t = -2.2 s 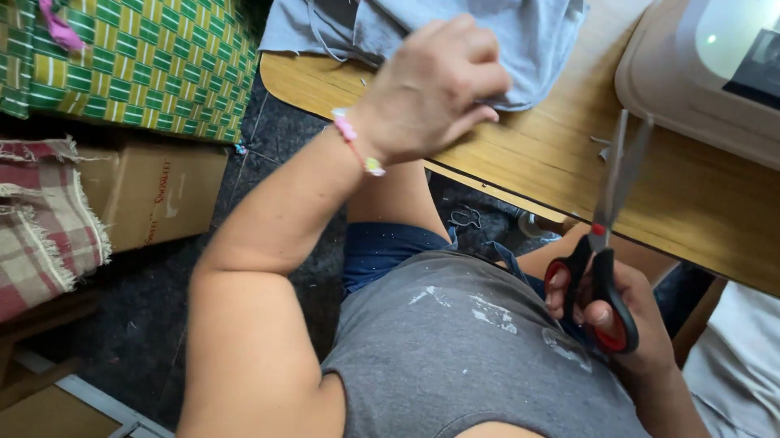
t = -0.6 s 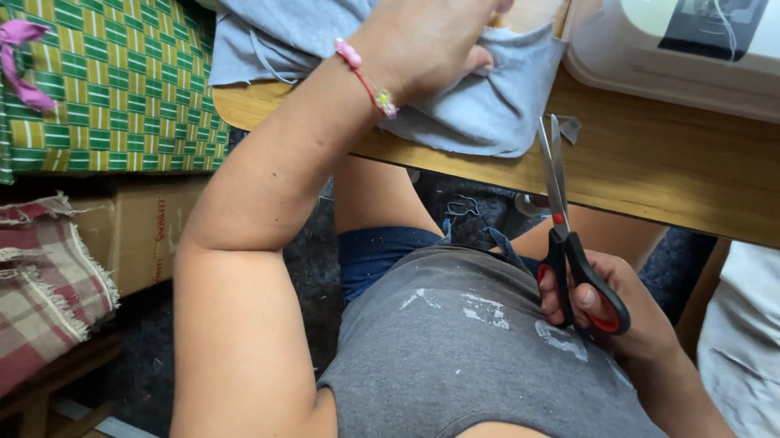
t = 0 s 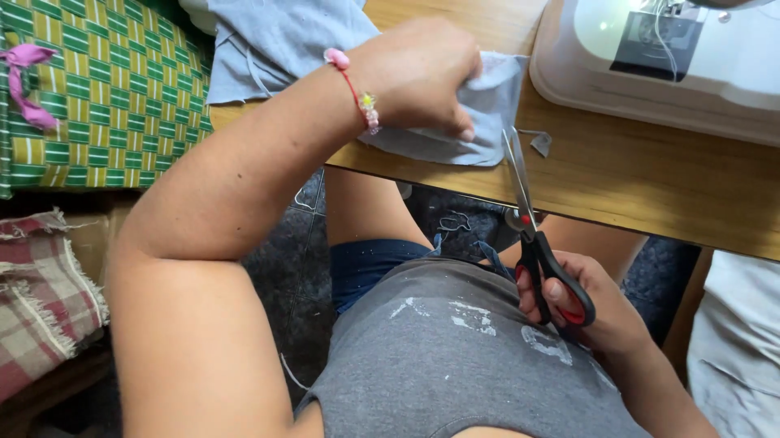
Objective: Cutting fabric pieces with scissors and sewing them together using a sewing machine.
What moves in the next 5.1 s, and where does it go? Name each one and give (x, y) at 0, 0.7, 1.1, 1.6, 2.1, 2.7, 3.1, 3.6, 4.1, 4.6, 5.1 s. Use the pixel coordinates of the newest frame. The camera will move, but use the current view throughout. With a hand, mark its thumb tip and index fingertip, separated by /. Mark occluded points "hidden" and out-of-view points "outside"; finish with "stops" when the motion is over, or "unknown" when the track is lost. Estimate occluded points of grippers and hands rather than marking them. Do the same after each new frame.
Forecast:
scissors with black and red handles: (528, 226) (560, 251) (550, 248) (552, 248) (562, 241) (562, 236) (562, 236) (563, 232) (565, 230) stops
light grey jersey fabric piece: (366, 55) (449, 153) (453, 150) (464, 166) (395, 92) stops
left hand: (471, 138)/(439, 96) (497, 147)/(495, 115) (516, 150)/(519, 118) (541, 137)/(538, 124) (546, 139)/(539, 141) (552, 134)/(541, 131) (553, 135)/(540, 127) (551, 139)/(544, 132) (540, 146)/(525, 130) (538, 143)/(510, 118) (536, 149)/(517, 128)
right hand: (545, 285)/(519, 286) (588, 319)/(549, 317) (577, 319)/(542, 316) (537, 313)/(534, 300) (540, 302)/(542, 293) (534, 296)/(544, 291) (541, 297)/(543, 293) (546, 295)/(542, 288) (556, 295)/(543, 285) (556, 294)/(544, 287) (551, 290)/(543, 285)

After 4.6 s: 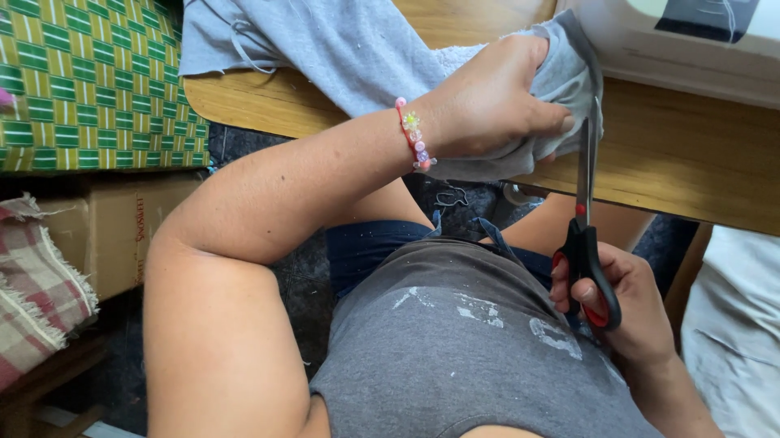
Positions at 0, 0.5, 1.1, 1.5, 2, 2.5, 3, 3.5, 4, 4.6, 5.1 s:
scissors with black and red handles: (583, 214) (581, 211) (583, 212) (581, 209) (582, 215) (583, 215) (579, 207) (582, 205) (584, 201) stops
left hand: (561, 123)/(532, 94) (560, 130)/(540, 106) (559, 129)/(531, 104) (559, 134)/(538, 108) (535, 96)/(543, 94) (581, 119)/(560, 100) (576, 126)/(563, 97) (576, 134)/(570, 95) (576, 140)/(574, 93) (572, 146)/(564, 103) (572, 111)/(559, 102)
right hand: (573, 285)/(556, 274) (568, 281)/(556, 272) (577, 287)/(553, 273) (570, 281)/(553, 270) (573, 288)/(554, 275) (584, 293)/(554, 274) (564, 281)/(552, 264) (574, 280)/(556, 261) (576, 277)/(555, 259) (586, 273)/(556, 254) (585, 277)/(556, 259)

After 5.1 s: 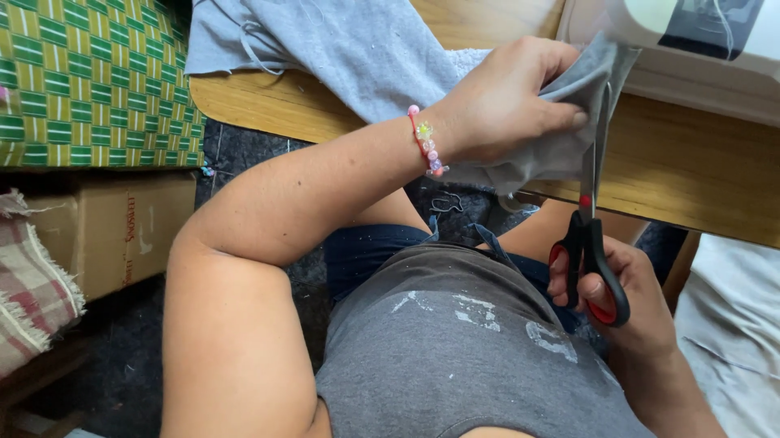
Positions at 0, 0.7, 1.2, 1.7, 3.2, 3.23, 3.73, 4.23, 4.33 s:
scissors with black and red handles: (586, 204) (595, 200) (598, 197) (598, 199) (597, 187) (598, 187) (599, 181) (598, 174) (599, 171)
left hand: (577, 120)/(565, 110) (581, 130)/(576, 112) (579, 141)/(583, 115) (598, 102)/(560, 99) (593, 131)/(572, 120) (594, 132)/(572, 121) (595, 138)/(567, 125) (592, 146)/(563, 128) (590, 149)/(571, 131)
right hand: (587, 283)/(556, 265) (595, 278)/(562, 258) (593, 277)/(566, 255) (592, 275)/(573, 258) (597, 269)/(565, 250) (599, 270)/(564, 250) (599, 263)/(565, 246) (600, 257)/(560, 239) (602, 257)/(558, 237)

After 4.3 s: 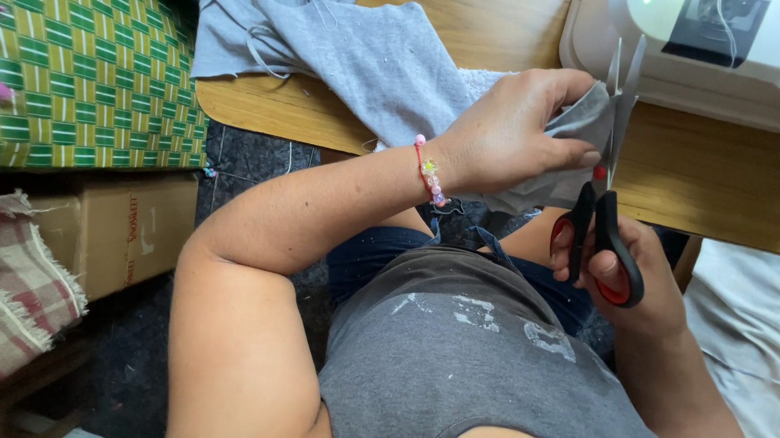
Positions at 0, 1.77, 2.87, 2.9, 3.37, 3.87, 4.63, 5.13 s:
scissors with black and red handles: (601, 176) (691, 137) stops
light grey jersey fabric piece: (414, 95) (317, 44) stops
white terry cloth pad with grey edging: (477, 80) (515, 129) (481, 131) (480, 131) (417, 136) (445, 120) (481, 100) (506, 128)
left hand: (592, 155)/(573, 137) (491, 184)/(503, 179) (385, 160)/(388, 157) (377, 162)/(387, 158) (240, 100)/(259, 83) unknown

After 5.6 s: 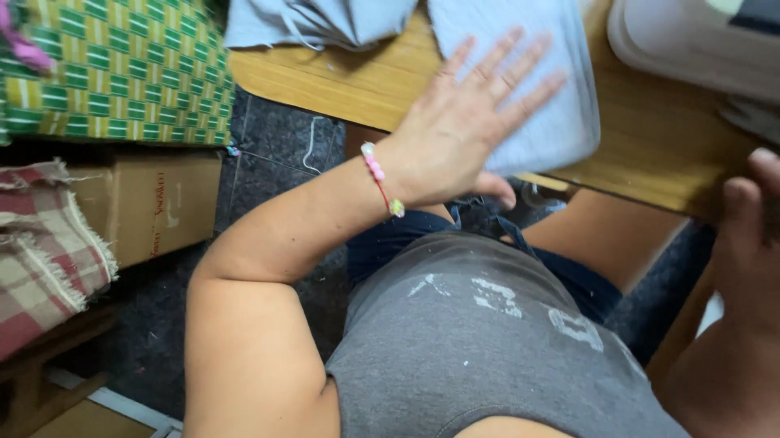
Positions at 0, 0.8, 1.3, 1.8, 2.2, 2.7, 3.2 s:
light grey jersey fabric piece: (366, 19) (366, 19) (366, 19) outside (440, 82) (463, 101) (493, 115)
white terry cloth pad with grey edging: (530, 79) (506, 60) (506, 80) (515, 53) (522, 12) stops
left hand: (507, 209)/(562, 75) (473, 174)/(484, 170) (466, 22)/outside outside (515, 202)/(503, 192) (422, 57)/(402, 4) (362, 74)/(357, 48)
right hand: (742, 189)/(758, 163) (548, 138)/(530, 105) (578, 108)/(549, 54) (519, 107)/(532, 30) (518, 106)/(501, 70) (528, 112)/(514, 90) (629, 67)/(619, 37)

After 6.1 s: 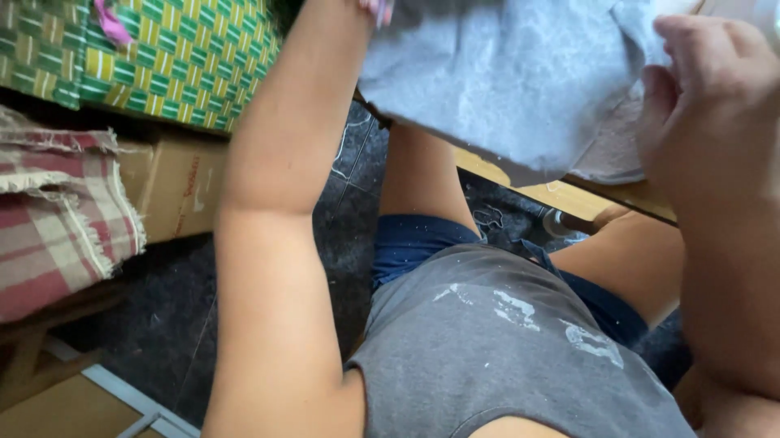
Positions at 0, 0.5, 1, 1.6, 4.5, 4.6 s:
light grey jersey fabric piece: (512, 79) (500, 83) (525, 95) (556, 109) (467, 95) (467, 95)
white terry cloth pad with grey edging: (615, 140) (615, 140) (615, 140) (615, 140) (718, 190) (703, 180)
right hand: (660, 71)/(663, 19) (581, 69)/(603, 51) (564, 129)/(602, 85) (730, 33)/(746, 34) (740, 194)/(737, 196) (731, 198)/(736, 212)

